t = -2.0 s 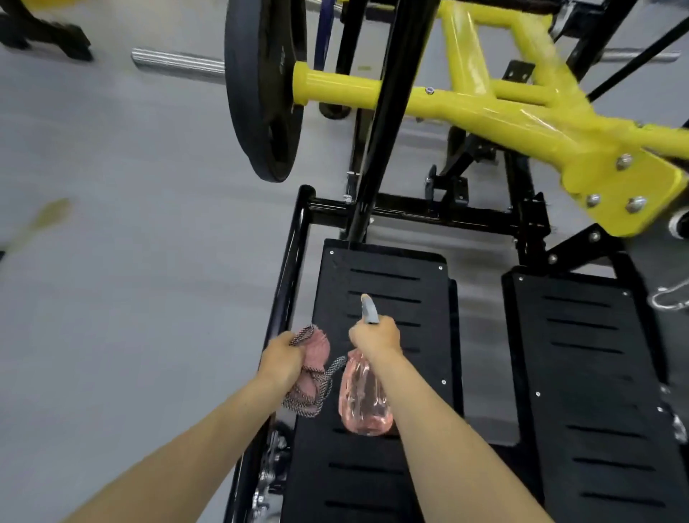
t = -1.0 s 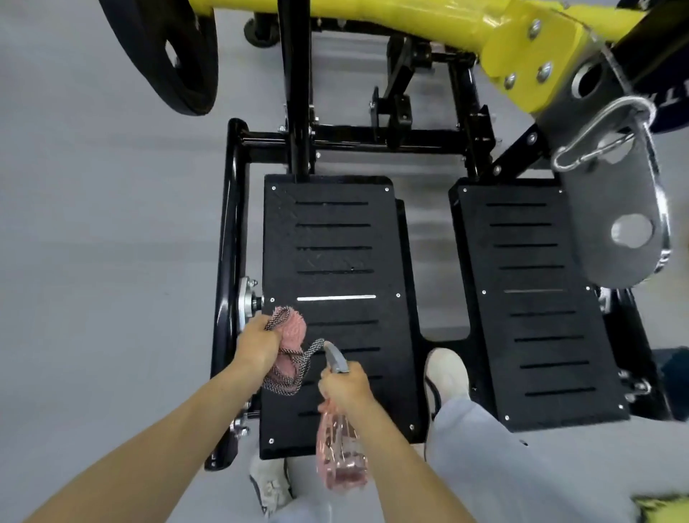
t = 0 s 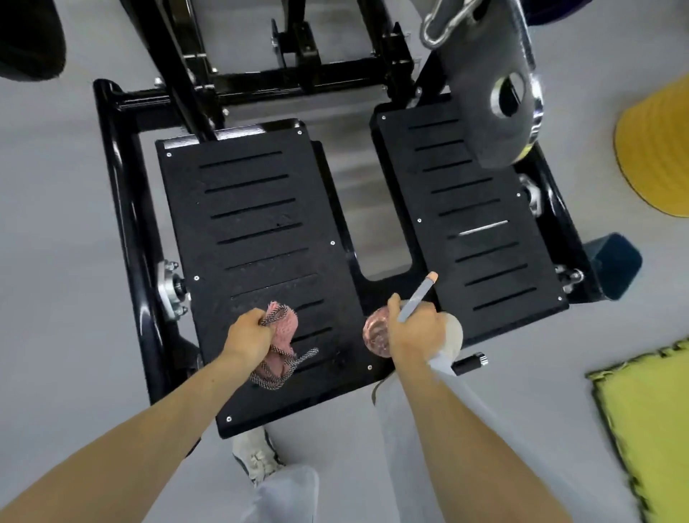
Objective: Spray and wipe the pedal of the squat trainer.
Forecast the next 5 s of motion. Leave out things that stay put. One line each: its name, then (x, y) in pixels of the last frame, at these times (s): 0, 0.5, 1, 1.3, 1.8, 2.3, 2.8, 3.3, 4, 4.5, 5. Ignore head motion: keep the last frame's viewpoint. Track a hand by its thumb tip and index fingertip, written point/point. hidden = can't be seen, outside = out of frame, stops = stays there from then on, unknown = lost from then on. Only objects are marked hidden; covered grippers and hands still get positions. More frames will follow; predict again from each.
pink cleaning cloth: (279, 343) (341, 317) (330, 311) (323, 297) (222, 291) (194, 211) (163, 139) (208, 161) (164, 155) (201, 151) (260, 153)
clear pink spray bottle: (391, 326) (441, 276) (459, 284) stops
left hand: (265, 328)/(273, 326) (330, 303)/(338, 301) (322, 295)/(328, 292) (314, 294)/(322, 284) (207, 267)/(222, 274) (191, 202)/(186, 196) (159, 146)/(156, 149) (200, 165)/(198, 147) (164, 178)/(153, 152) (211, 164)/(210, 150) (254, 163)/(266, 143)
right hand: (397, 295)/(404, 313) (446, 275)/(444, 267) (456, 274)/(475, 274) (390, 297)/(398, 292) (219, 305)/(235, 306) (229, 197)/(236, 212) (275, 189)/(283, 159) (263, 195)/(293, 162) (272, 210)/(304, 167) stops

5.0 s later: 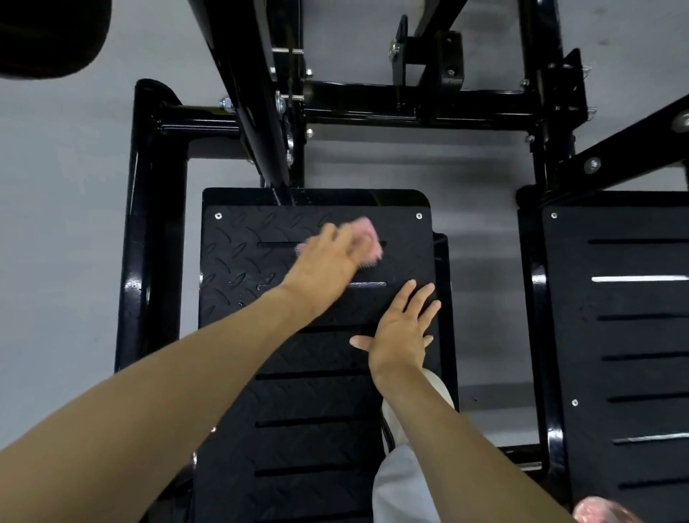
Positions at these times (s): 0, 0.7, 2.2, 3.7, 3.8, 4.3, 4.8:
pink cleaning cloth: (355, 243) (399, 212) (394, 263) (272, 298) (242, 276) (226, 276) (247, 293)
left hand: (342, 259)/(368, 227) (387, 235)/(407, 194) (368, 278)/(404, 249) (233, 316)/(281, 281) (199, 302)/(246, 262) (191, 326)/(219, 271) (220, 352)/(246, 295)
right hand: (353, 337)/(416, 279) (352, 336)/(415, 281) (398, 342)/(433, 313) (313, 347)/(366, 300) (311, 351)/(363, 301) (314, 355)/(368, 304) (324, 352)/(378, 307)

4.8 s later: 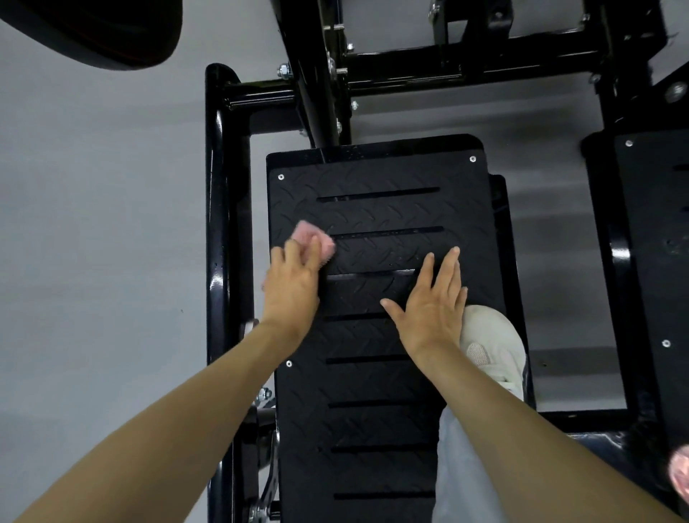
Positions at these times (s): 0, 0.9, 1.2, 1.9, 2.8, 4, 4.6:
pink cleaning cloth: (311, 244) (347, 254) (359, 237) (444, 236) (471, 203) (300, 313) (377, 318)
left hand: (291, 297)/(310, 246) (326, 294)/(357, 250) (333, 262)/(365, 220) (415, 247)/(463, 222) (442, 223)/(482, 187) (280, 348)/(301, 302) (354, 342)/(379, 299)
right hand: (386, 294)/(437, 248) (411, 284)/(439, 251) (442, 287)/(462, 245) (483, 279)/(494, 255) (522, 288)/(547, 250) (422, 388)/(457, 344) (455, 381)/(486, 343)

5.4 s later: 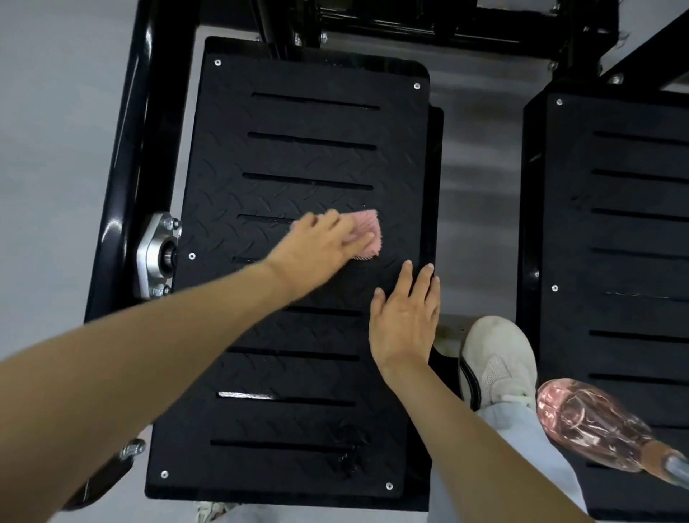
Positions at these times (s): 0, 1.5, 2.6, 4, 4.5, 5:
pink cleaning cloth: (358, 234) (415, 209) (333, 235) (217, 249) (201, 256) (226, 256)
left hand: (332, 248)/(377, 222) (399, 234)/(430, 199) (304, 262)/(345, 222) (184, 290)/(220, 238) (178, 303)/(201, 245) (215, 302)/(228, 242)
right hand: (384, 287)/(413, 258) (386, 272)/(444, 252) (393, 295)/(412, 247) (345, 300)/(389, 271) (336, 348)/(398, 310) (339, 382)/(402, 336)

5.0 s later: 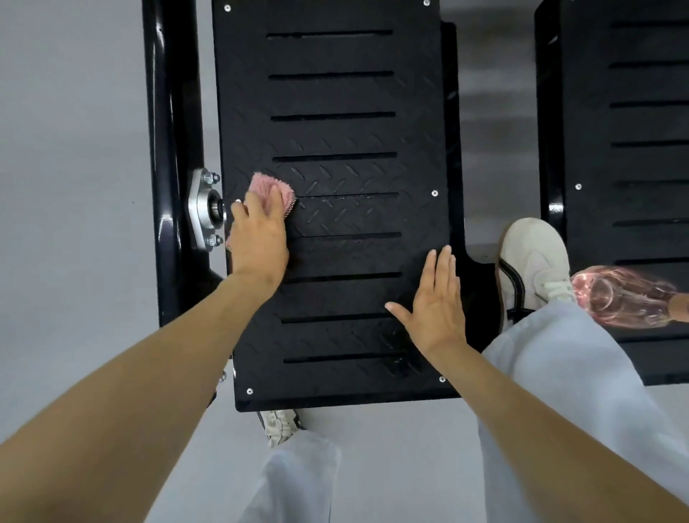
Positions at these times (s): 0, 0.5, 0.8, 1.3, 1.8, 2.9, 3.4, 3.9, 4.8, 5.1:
pink cleaning cloth: (269, 198) (361, 215) (403, 199) (426, 184) (416, 230) (326, 271) (277, 284) (295, 322) (323, 324) (314, 278)
left hand: (265, 242)/(269, 184) (340, 252)/(372, 207) (375, 215)/(418, 184) (399, 213)/(439, 172) (399, 257)/(437, 226) (293, 286)/(344, 256) (237, 296)/(293, 270) (263, 333)/(315, 315) (304, 342)/(346, 307) (301, 313)/(324, 261)
right hand: (387, 298)/(439, 249) (403, 285)/(442, 248) (421, 276)/(446, 249) (447, 279)/(454, 248) (454, 296)/(460, 255) (391, 318)/(405, 257) (388, 321)/(405, 258) (381, 317)/(403, 258) (391, 317)/(423, 280) (411, 320)/(443, 288)

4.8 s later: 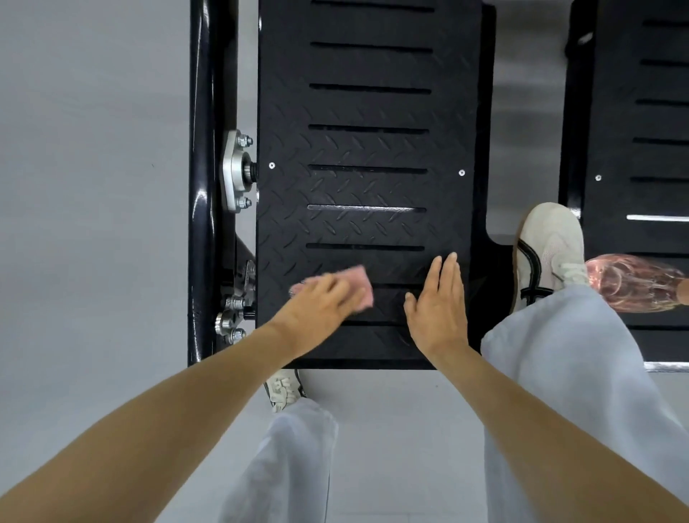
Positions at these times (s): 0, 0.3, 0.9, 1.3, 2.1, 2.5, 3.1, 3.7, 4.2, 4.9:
pink cleaning cloth: (347, 289) (341, 244) (421, 276) (454, 244) (373, 266) (319, 285) (276, 282) (348, 307) (422, 307) (430, 313)
left hand: (327, 304)/(370, 274) (326, 278)/(352, 229) (396, 284)/(443, 273) (434, 266)/(472, 246) (347, 286)/(391, 256) (288, 306)/(337, 278) (262, 335)/(279, 278) (352, 348)/(349, 296) (424, 333)/(429, 288) (420, 342)/(441, 296)
right hand: (410, 288)/(444, 255) (429, 293)/(462, 264) (477, 294)/(474, 270) (492, 293)/(482, 277) (441, 307)/(460, 268) (436, 305)/(458, 269) (446, 317)/(459, 268) (468, 343)/(473, 289) (490, 348)/(489, 295) (506, 352)/(508, 297)

